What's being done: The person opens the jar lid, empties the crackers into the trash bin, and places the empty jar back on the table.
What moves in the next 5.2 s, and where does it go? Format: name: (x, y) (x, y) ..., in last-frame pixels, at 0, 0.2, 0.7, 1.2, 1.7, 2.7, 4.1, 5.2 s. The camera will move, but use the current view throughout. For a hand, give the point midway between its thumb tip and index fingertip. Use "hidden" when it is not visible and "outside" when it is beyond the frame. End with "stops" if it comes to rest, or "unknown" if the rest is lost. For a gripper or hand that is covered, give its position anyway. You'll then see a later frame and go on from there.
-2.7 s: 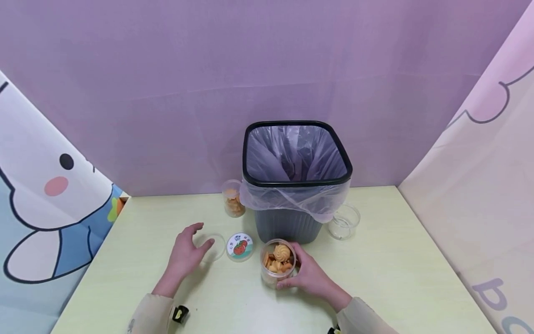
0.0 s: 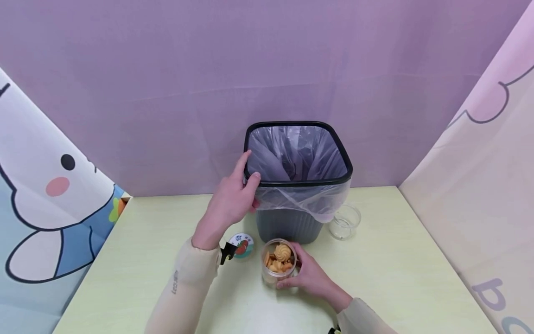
wide clear plastic cookie jar: (279, 263) (280, 262) (293, 257) (325, 241) (354, 228) (390, 173) (352, 136) (343, 138)
right hand: (277, 265) (278, 264) (291, 259) (324, 243) (353, 227) (388, 174) (355, 137) (347, 134)

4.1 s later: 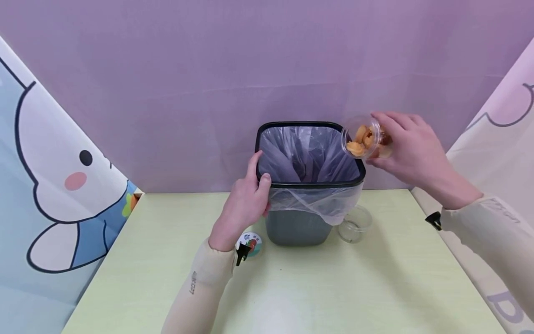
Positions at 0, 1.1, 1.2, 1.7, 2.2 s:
wide clear plastic cookie jar: (365, 138) (356, 140) stops
right hand: (369, 139) (360, 136) (360, 136) (354, 135) (353, 138)

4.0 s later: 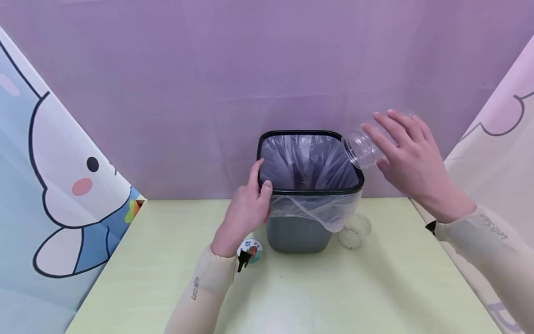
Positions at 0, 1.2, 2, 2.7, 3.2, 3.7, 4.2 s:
wide clear plastic cookie jar: (369, 146) (393, 188) (387, 217) (386, 223) stops
left hand: (265, 169) (266, 168) (265, 169) (265, 169) (266, 169) (265, 171) (251, 186)
right hand: (372, 142) (393, 190) (388, 215) (389, 223) (390, 227) (400, 236) (393, 246)

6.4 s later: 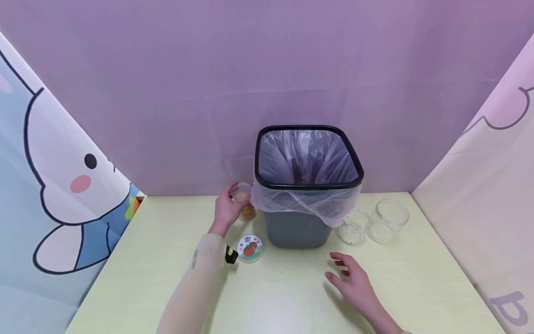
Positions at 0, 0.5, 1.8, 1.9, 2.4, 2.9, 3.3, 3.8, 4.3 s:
narrow clear lidded cracker jar: (244, 200) (242, 199) (275, 252) (281, 259) (294, 272) stops
left hand: (242, 191) (240, 192) (275, 247) (280, 253) (297, 270) stops
right hand: (327, 265) (327, 263) (302, 269) (299, 271) (292, 275) stops

